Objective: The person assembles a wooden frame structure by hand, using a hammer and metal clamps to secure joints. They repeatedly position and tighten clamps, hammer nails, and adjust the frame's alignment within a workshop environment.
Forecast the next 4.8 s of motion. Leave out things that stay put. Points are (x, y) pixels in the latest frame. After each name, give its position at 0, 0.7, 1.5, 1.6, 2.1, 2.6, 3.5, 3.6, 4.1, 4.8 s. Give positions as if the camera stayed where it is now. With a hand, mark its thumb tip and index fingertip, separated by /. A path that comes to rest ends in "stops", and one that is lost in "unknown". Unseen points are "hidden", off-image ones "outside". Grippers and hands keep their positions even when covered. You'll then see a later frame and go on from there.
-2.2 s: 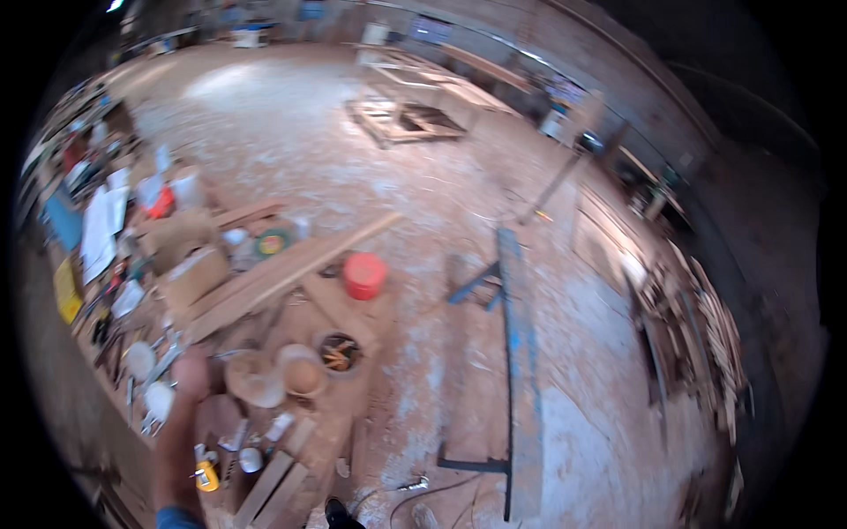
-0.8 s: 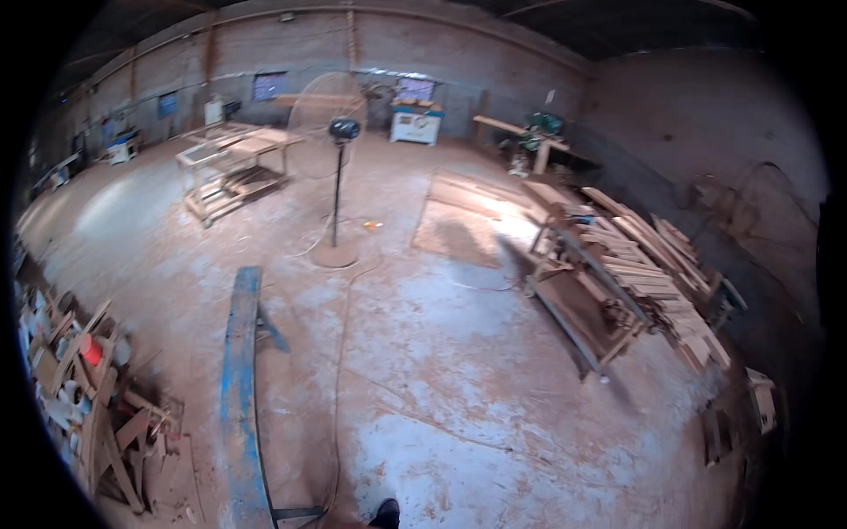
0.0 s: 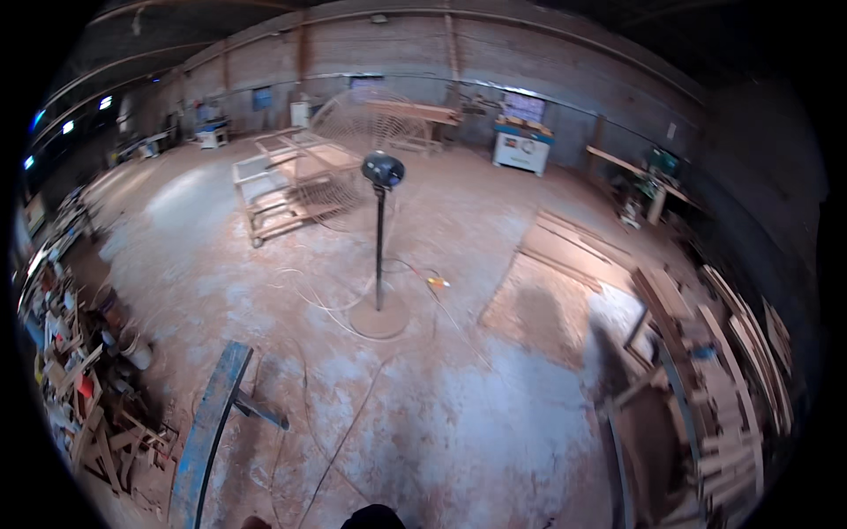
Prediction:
metal ring wrench: hidden hidden hidden hidden hidden (438, 161) (382, 171) (382, 172) (390, 181) (390, 179)
left hand: (266, 527)/(263, 528) (424, 314)/(420, 316) (450, 239)/(447, 243) (451, 228)/(449, 233) (431, 205)/(430, 211) (384, 181)/(385, 187) (351, 178)/(353, 183) (355, 179)/(353, 184) (351, 175)/(353, 175) (346, 174)/(348, 179)
right hand: outside (568, 367)/(564, 373) (532, 229)/(531, 233) (530, 226)/(528, 230) (496, 191)/(495, 195) (439, 163)/(439, 165) (388, 169)/(386, 170) (387, 169)/(385, 171) (393, 180)/(392, 182) (391, 181)/(394, 182)

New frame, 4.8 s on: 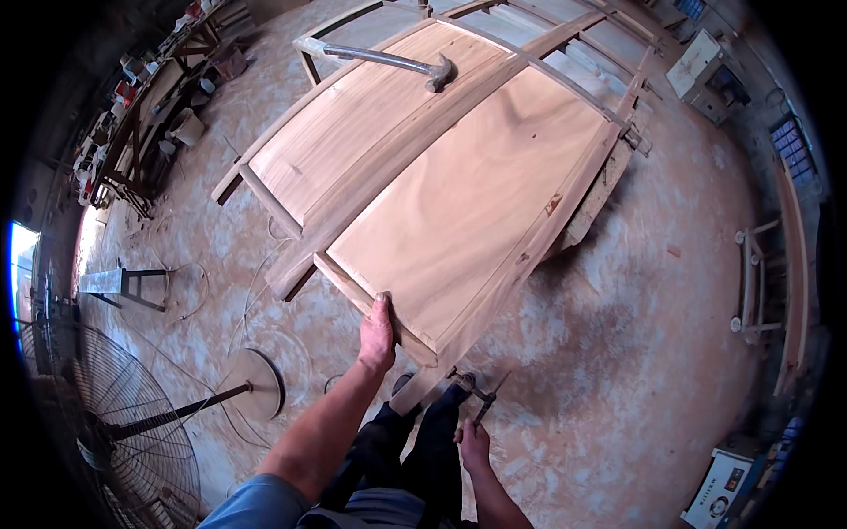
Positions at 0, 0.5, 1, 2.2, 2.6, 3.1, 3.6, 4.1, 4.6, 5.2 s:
metal ring wrench: (483, 410) (483, 422) (477, 416) (661, 188) (649, 174) (642, 178) (607, 212) (644, 181) (655, 160) (622, 199)
bar clamp crank screw: (638, 143) (638, 143) (638, 143) (638, 143) (638, 143) (641, 153) (614, 187) (643, 142) (648, 136) (615, 199)
left hand: (381, 295)/(395, 299) (386, 299)/(395, 302) (385, 296)/(397, 291) (440, 229)/(421, 198) (611, 156)/(607, 129) (621, 149)/(624, 139) (619, 152)/(620, 144) (619, 157)/(619, 148) (621, 161)/(619, 154) (625, 156)/(625, 149)
right hand: (467, 419)/(461, 430) (465, 443)/(460, 457) (468, 425)/(463, 435) (669, 204)/(668, 200) (664, 186)/(660, 181) (655, 185)/(651, 177) (605, 215)/(600, 222) (645, 191)/(643, 195) (661, 153)/(663, 163) (625, 175)/(626, 183)

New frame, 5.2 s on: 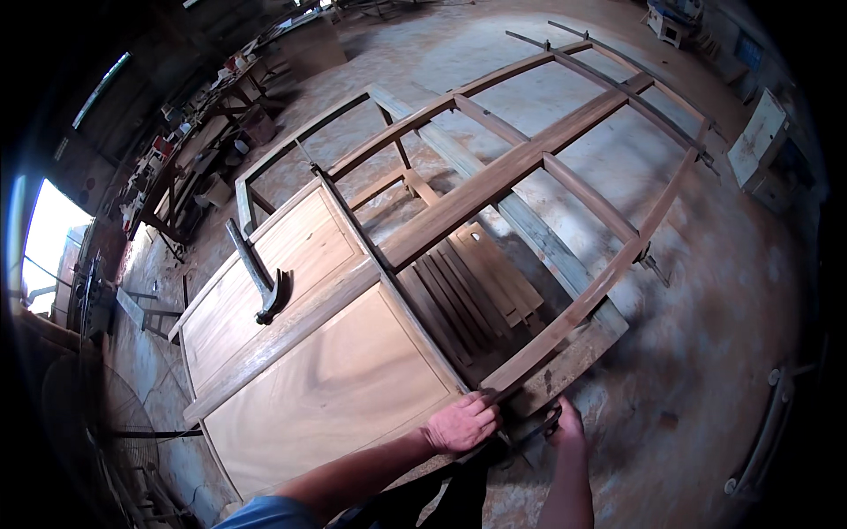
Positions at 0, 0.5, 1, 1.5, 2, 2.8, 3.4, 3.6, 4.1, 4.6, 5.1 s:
metal ring wrench: (535, 428) (524, 434) (484, 456) (493, 475) (502, 481) (535, 443) (487, 497) (489, 490) (492, 474) (458, 504) (462, 489)
left hand: (489, 431)/(498, 418) (484, 432)/(493, 418) (483, 434)/(496, 418) (492, 427)/(494, 416) (488, 430)/(494, 417) (486, 430)/(492, 417) (487, 422)/(496, 410) (489, 422)/(497, 411) (476, 432)/(486, 418) (452, 467)/(454, 445) (473, 489)/(471, 473)
right hand: (562, 392)/(556, 405) (540, 410)/(530, 415) (494, 451)/(472, 467) (477, 487)/(462, 500) (506, 488)/(489, 490) (555, 437)/(548, 451) (473, 491)/(478, 489) (465, 508)/(467, 503) (483, 519)/(486, 516) (445, 504)/(459, 498) (470, 467)/(465, 487)

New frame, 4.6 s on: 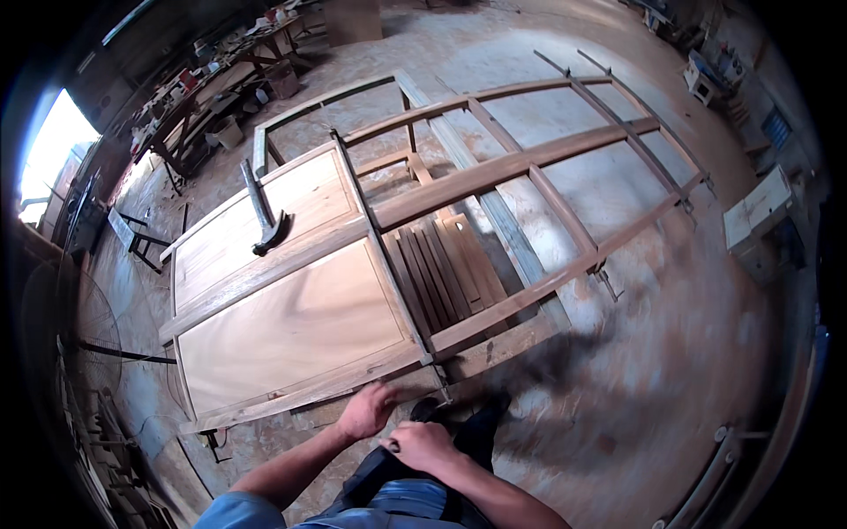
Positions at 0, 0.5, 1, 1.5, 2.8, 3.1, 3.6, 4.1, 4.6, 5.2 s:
metal ring wrench: (392, 444) (398, 433) (527, 401) (617, 317) (556, 360) (625, 333) (639, 297) (606, 323) (623, 304) (717, 248)
bar clamp crank screw: (609, 284) (609, 284) (609, 284) (609, 284) (601, 306) (630, 274) (630, 270) (592, 328) (611, 299) (607, 299)
left hand: (393, 413)/(399, 393) (408, 439)/(409, 425) (521, 395)/(526, 377) (579, 285)/(594, 254) (588, 291)/(588, 289) (593, 290)/(592, 287) (592, 289)/(593, 285) (583, 287)/(588, 283) (583, 295)/(584, 292) (649, 247)/(647, 223)
right hand: (380, 440)/(393, 440) (409, 408)/(401, 427) (529, 407)/(534, 402) (622, 326)/(621, 324) (564, 346)/(559, 351) (628, 319)/(622, 320) (650, 284)/(646, 284) (616, 294)/(617, 295) (639, 269)/(634, 276) (719, 245)/(714, 246)

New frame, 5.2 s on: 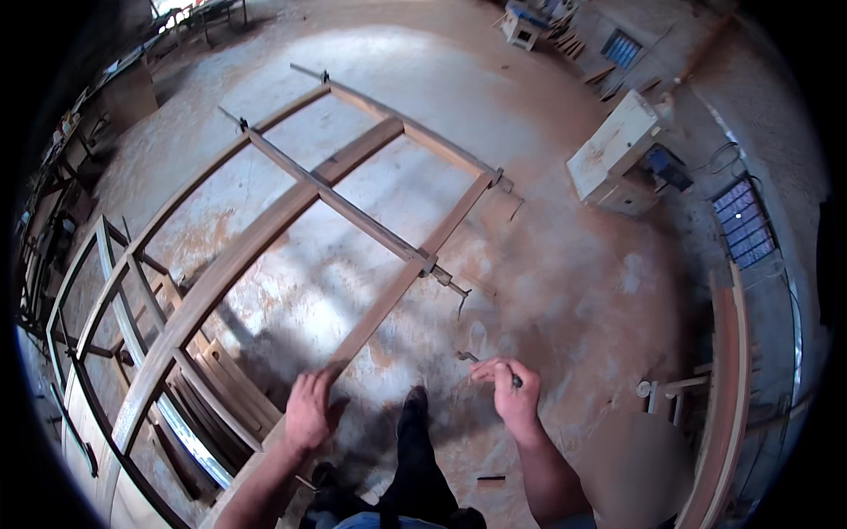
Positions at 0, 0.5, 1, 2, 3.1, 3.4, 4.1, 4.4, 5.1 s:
metal ring wrench: (487, 366) (490, 301) (485, 281) (462, 302) (524, 249) (501, 257) (533, 195) (530, 186) (505, 231)
bar clamp crank screw: (455, 288) (455, 288) (457, 301) (455, 310) (450, 283) (449, 276) stops
bar clamp crank screw: (515, 196) (515, 196) (515, 196) (515, 196) (515, 196) (515, 196) (513, 194) (510, 201) (495, 247)
left hand: (348, 404)/(335, 369) (367, 351)/(345, 325) (437, 292)/(438, 287) (410, 305)/(415, 301) (414, 308)/(417, 297) (456, 249)/(456, 229) (492, 195)/(490, 193) stops
right hand: (492, 359)/(481, 363) (509, 290)/(496, 305) (494, 241)/(491, 247) (459, 295)/(469, 283) (522, 264)/(527, 276) (504, 273)/(501, 278) (529, 195)/(533, 200) (534, 166)/(537, 177) (499, 210)/(502, 212)

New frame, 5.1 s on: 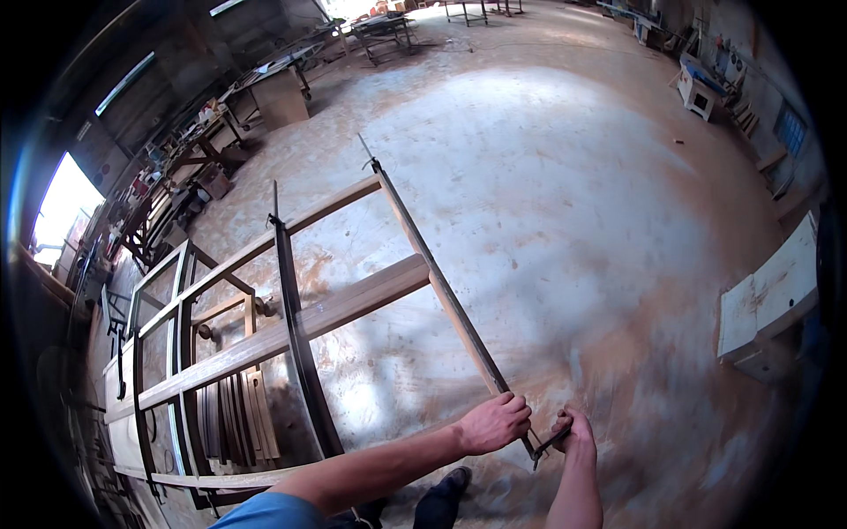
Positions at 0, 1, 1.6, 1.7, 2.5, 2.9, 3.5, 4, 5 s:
metal ring wrench: (552, 439) (365, 524) outside outside (323, 519) (307, 511) (284, 497) (307, 486) outside
left hand: (515, 432)/(514, 426) outside/(348, 522) outside outside (215, 456)/(207, 455) (212, 442)/(215, 450) (216, 444)/(217, 450) (210, 499)/(201, 489) outside
right hand: (566, 406)/(565, 413) (396, 502)/(387, 509) outside outside outside outside (281, 513)/(298, 523) (314, 505)/(330, 512) outside

